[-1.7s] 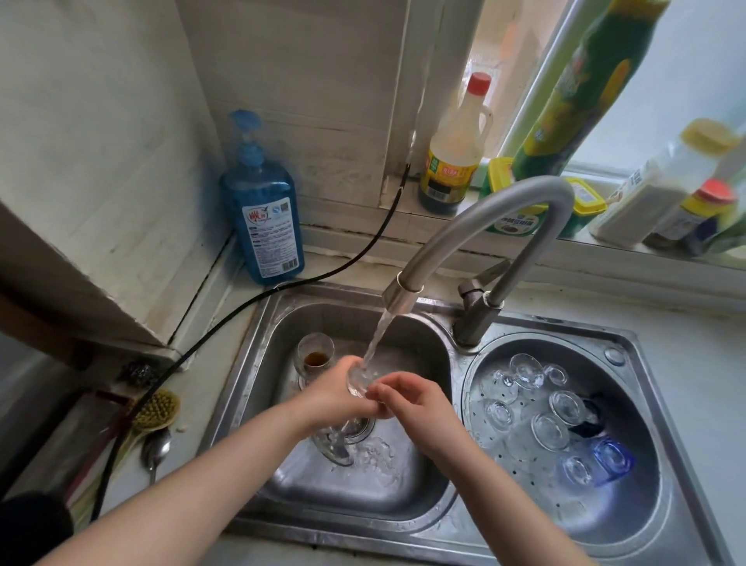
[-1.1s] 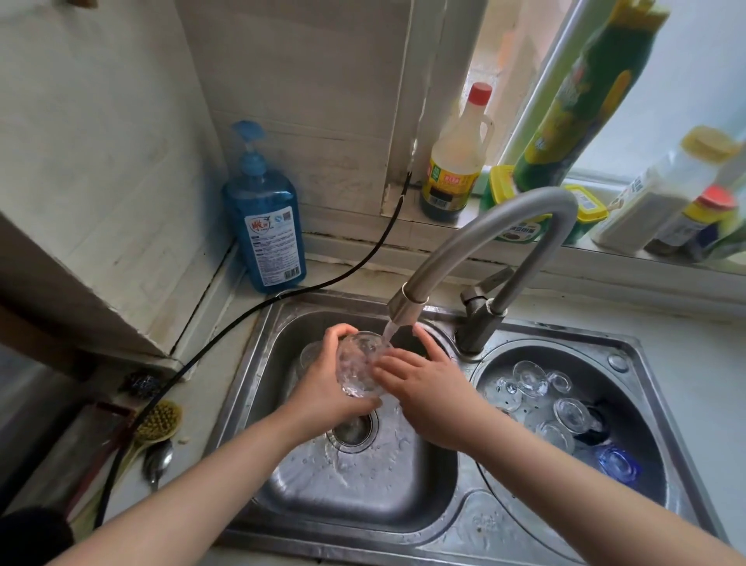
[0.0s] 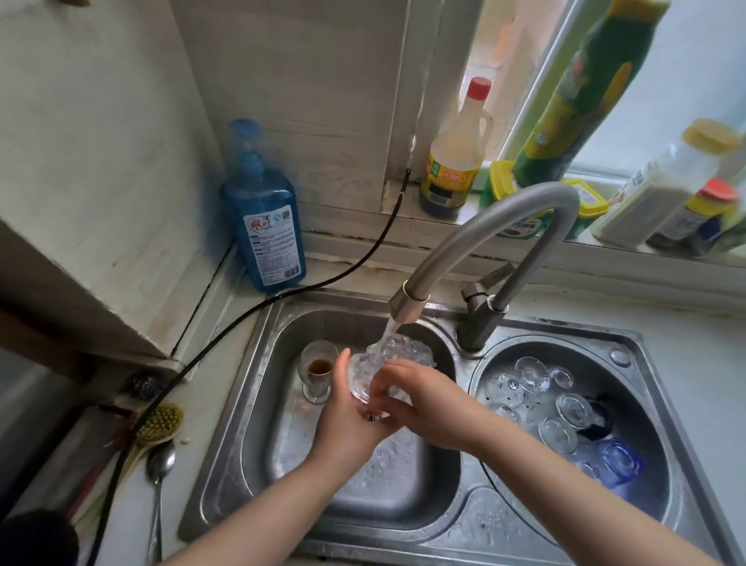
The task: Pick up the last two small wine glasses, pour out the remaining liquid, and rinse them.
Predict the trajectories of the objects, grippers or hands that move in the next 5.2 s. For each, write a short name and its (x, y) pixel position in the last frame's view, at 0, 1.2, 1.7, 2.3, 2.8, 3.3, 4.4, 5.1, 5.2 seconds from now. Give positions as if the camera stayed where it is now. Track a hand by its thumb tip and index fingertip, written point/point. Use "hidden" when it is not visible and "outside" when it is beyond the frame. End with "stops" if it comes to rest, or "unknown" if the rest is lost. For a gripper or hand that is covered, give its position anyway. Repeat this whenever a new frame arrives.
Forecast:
small clear stemmed wine glass: (371, 380) (375, 396) (381, 371) (380, 396) (376, 376) (382, 388) (383, 394) (393, 393) (390, 398)
left hand: (401, 417)/(357, 348) (360, 358)/(363, 354) (374, 376)/(378, 377) (362, 364)/(365, 368) (356, 379)/(358, 362) (364, 366)/(374, 372) (400, 339)/(385, 362) (394, 326)/(386, 361) (386, 321)/(376, 362)
right hand: (366, 401)/(372, 397) (374, 359)/(360, 358) (406, 353)/(396, 349) (372, 361)/(369, 362) (378, 383)/(378, 365) (386, 402)/(392, 419) (366, 391)/(361, 398) (370, 394)/(369, 403) (361, 398)/(365, 402)

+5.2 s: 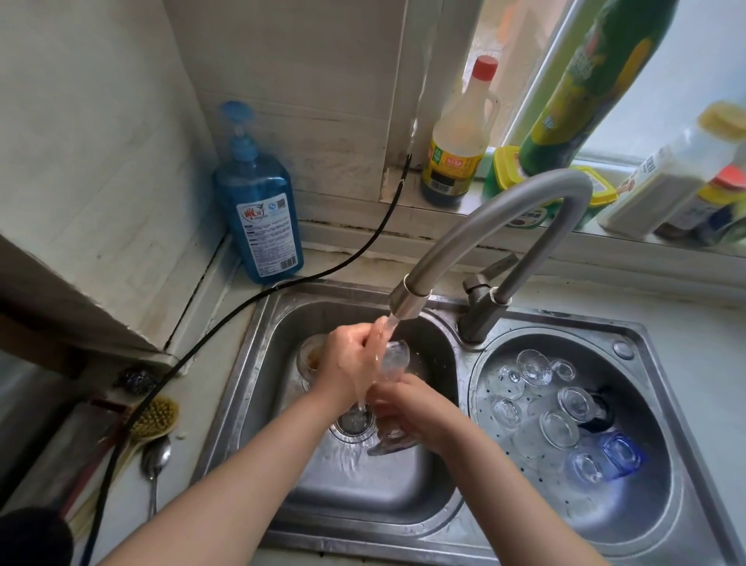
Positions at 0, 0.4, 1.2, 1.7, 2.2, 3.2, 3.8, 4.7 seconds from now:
small clear stemmed wine glass: (389, 394) (379, 381) (369, 382) (370, 381) (380, 386) (381, 385) (372, 388) (368, 395)
left hand: (385, 315)/(375, 357) (367, 362)/(385, 369) (345, 353)/(359, 345) (349, 356)/(366, 353) (363, 372)/(379, 367) (378, 314)/(367, 349) (366, 330)/(374, 341) (364, 334)/(385, 357)
right hand: (360, 394)/(364, 398) (367, 388)/(355, 375) (379, 372)/(366, 369) (381, 366)/(368, 357) (391, 383)/(386, 383) (378, 373)/(375, 393) (366, 385)/(364, 402) (348, 346)/(351, 346)

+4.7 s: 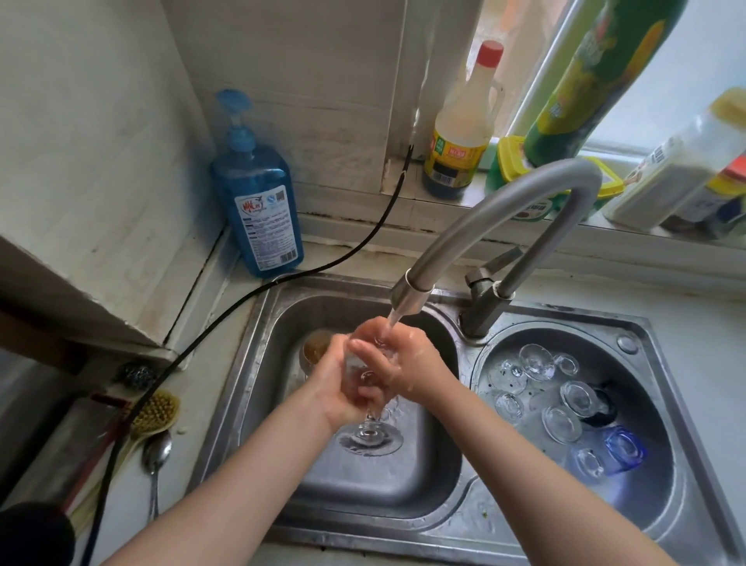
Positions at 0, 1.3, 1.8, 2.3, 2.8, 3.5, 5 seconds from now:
small clear stemmed wine glass: (369, 391) (389, 367) (384, 355) (384, 353) (388, 348) (396, 367) (402, 360)
left hand: (365, 329)/(387, 352) (389, 370)/(400, 378) (389, 353)/(381, 368) (375, 362)/(379, 358) (373, 354)/(370, 348) (378, 363)/(389, 361) (391, 347)/(381, 334)
right hand: (349, 342)/(352, 341) (390, 360)/(415, 355) (388, 354)/(402, 353) (388, 355)/(400, 351) (403, 345)/(411, 340) (405, 372)/(417, 365) (426, 355)/(432, 355)

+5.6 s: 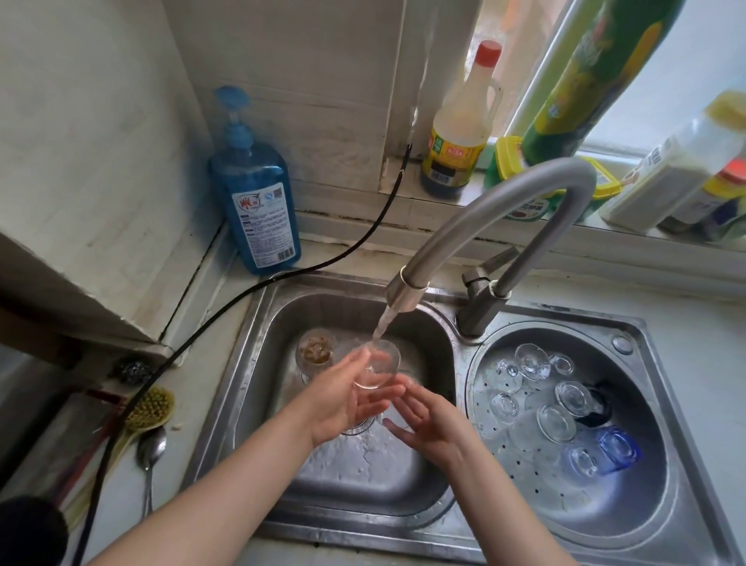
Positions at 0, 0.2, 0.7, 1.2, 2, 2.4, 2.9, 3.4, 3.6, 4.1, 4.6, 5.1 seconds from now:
small clear stemmed wine glass: (375, 373) (381, 374) (355, 361) (370, 382) (361, 382) (367, 386) (382, 400) (390, 366) (389, 362) (397, 355) (379, 360) (370, 358)
left hand: (372, 350)/(391, 356) (366, 352)/(395, 361) (332, 353)/(384, 356) (359, 360)/(389, 361) (355, 363)/(369, 366) (362, 348)/(357, 348) (365, 356)/(371, 372) (361, 358)/(368, 371) (369, 367)/(362, 361) (371, 350)/(393, 362) (355, 347)/(370, 385) (350, 368)/(364, 408)
right hand: (397, 383)/(393, 381) (407, 368)/(403, 375) (347, 354)/(369, 355) (387, 341)/(377, 365) (362, 405)/(354, 383) (372, 387)/(365, 390) (389, 372)/(362, 382) (369, 366)/(358, 366) (372, 358)/(357, 361) (378, 350)/(372, 349) (362, 351)/(356, 360) (346, 371)/(336, 375)

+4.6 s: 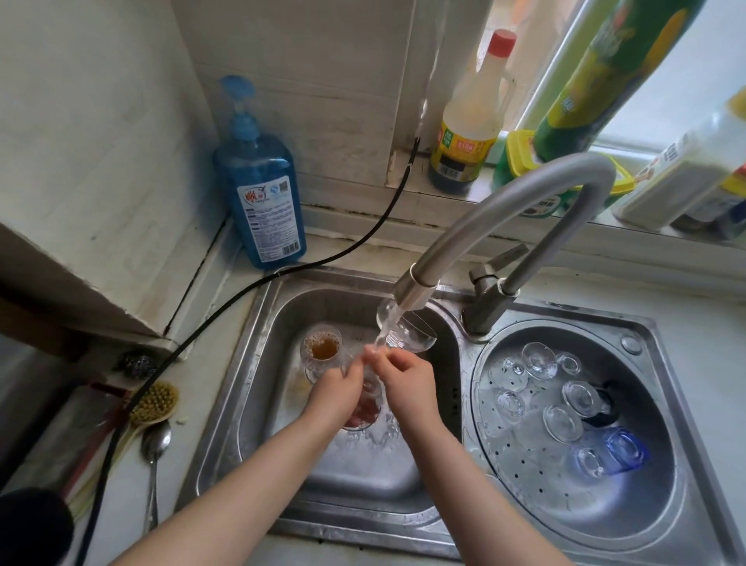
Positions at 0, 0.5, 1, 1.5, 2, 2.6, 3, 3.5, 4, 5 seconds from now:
small clear stemmed wine glass: (385, 357) (376, 355) (374, 351) (372, 348) (389, 369) (377, 374) (370, 388) (365, 372) (364, 371) (369, 394)
left hand: (360, 344)/(376, 382) (355, 365)/(369, 405) (361, 364)/(374, 394) (360, 349)/(336, 336) (396, 330)/(394, 333) (376, 332)/(375, 330) (357, 371)/(374, 372) (336, 339)/(366, 352) (335, 340)/(361, 349) (348, 340)/(386, 366)
right hand: (368, 348)/(362, 357) (352, 368)/(342, 372) (360, 364)/(347, 366) (372, 357)/(359, 365) (385, 374)/(383, 384) (371, 381)/(364, 397) (377, 401)/(365, 402) (361, 413)/(334, 360) (382, 402)/(346, 350) (381, 372)/(383, 372)

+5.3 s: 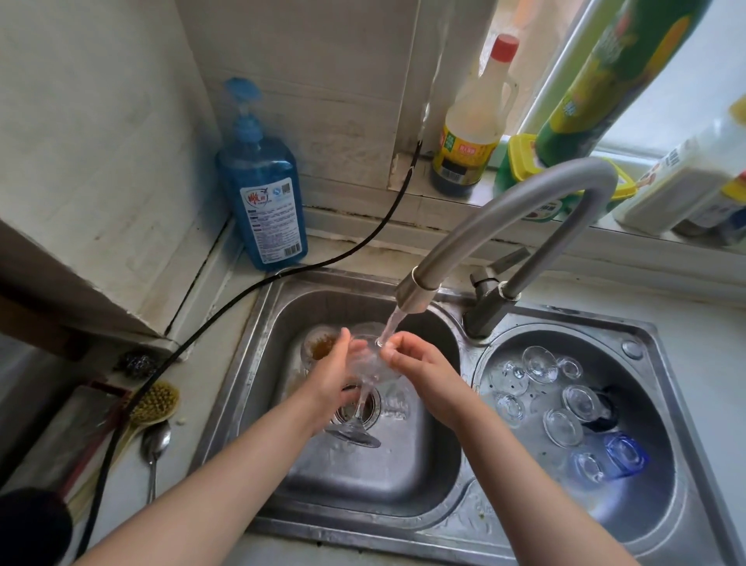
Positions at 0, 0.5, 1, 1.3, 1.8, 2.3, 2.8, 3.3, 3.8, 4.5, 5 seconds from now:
small clear stemmed wine glass: (364, 383) (372, 371) (370, 368) (378, 386) (389, 381) (375, 387) (367, 385) (365, 361) (367, 364) (387, 385) (394, 355)
left hand: (346, 328)/(374, 348) (335, 337)/(351, 349) (342, 330)/(358, 343) (353, 331)/(356, 351) (374, 311)/(377, 347) (366, 306)/(366, 341) (395, 390)/(383, 344) (395, 397)/(363, 326) (391, 390)/(361, 330) (396, 344)/(370, 358) (405, 359)/(403, 374)
right hand: (377, 356)/(385, 359) (359, 322)/(352, 338) (360, 326)/(358, 343) (369, 333)/(365, 353) (389, 330)/(384, 342) (395, 322)/(381, 334) (376, 317)/(382, 354) (367, 395)/(380, 379) (353, 391)/(364, 394) (392, 322)/(380, 344) (394, 324)/(416, 350)

